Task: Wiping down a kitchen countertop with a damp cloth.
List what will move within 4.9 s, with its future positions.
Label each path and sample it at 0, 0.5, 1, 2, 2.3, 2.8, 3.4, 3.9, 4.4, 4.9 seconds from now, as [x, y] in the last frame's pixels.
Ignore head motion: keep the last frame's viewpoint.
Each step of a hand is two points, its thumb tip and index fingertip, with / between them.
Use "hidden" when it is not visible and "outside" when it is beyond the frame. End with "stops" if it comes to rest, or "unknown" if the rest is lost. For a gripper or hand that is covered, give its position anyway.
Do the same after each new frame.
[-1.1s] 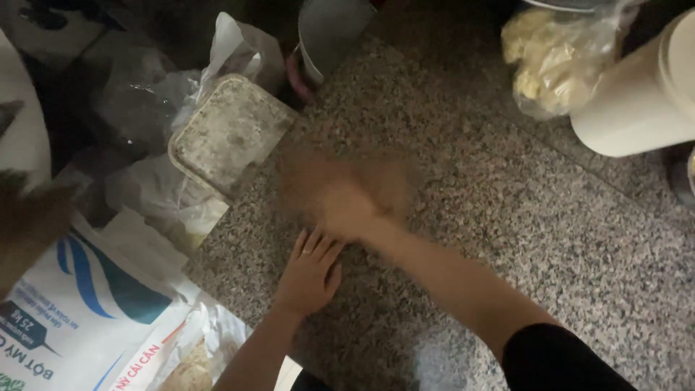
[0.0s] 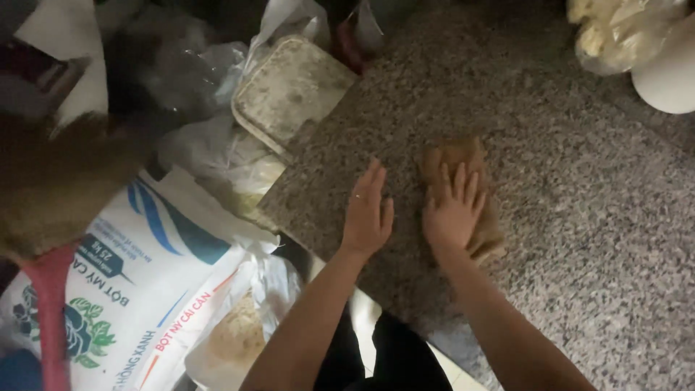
tan cleaning cloth: [462, 195] [316, 216] [542, 363] outside outside outside outside outside outside outside
left hand: [389, 196]/[386, 166] [310, 220]/[301, 190] [465, 273]/[477, 246] [611, 280]/[628, 254] [617, 279]/[629, 251] [619, 279]/[631, 250] [613, 278]/[633, 258] outside outside outside
right hand: [430, 187]/[443, 161] [307, 215]/[300, 195] [507, 359]/[529, 334] outside outside outside outside outside outside outside

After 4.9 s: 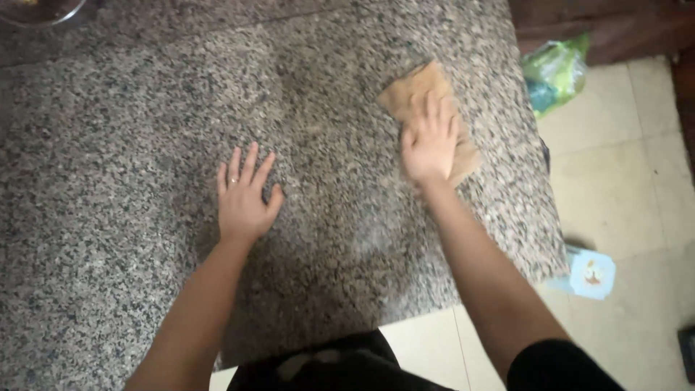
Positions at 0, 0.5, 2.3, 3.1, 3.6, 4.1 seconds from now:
tan cleaning cloth: [430, 122] [447, 246] [447, 164] [371, 237] [490, 343] outside
left hand: [276, 187]/[272, 155] [277, 190]/[271, 158] [270, 195]/[266, 161] [271, 196]/[265, 165] [332, 213]/[332, 204] [592, 346]/[611, 339]
right hand: [405, 129]/[414, 97] [432, 260]/[432, 229] [435, 144]/[438, 142] [349, 248]/[343, 219] [534, 363]/[528, 339] outside

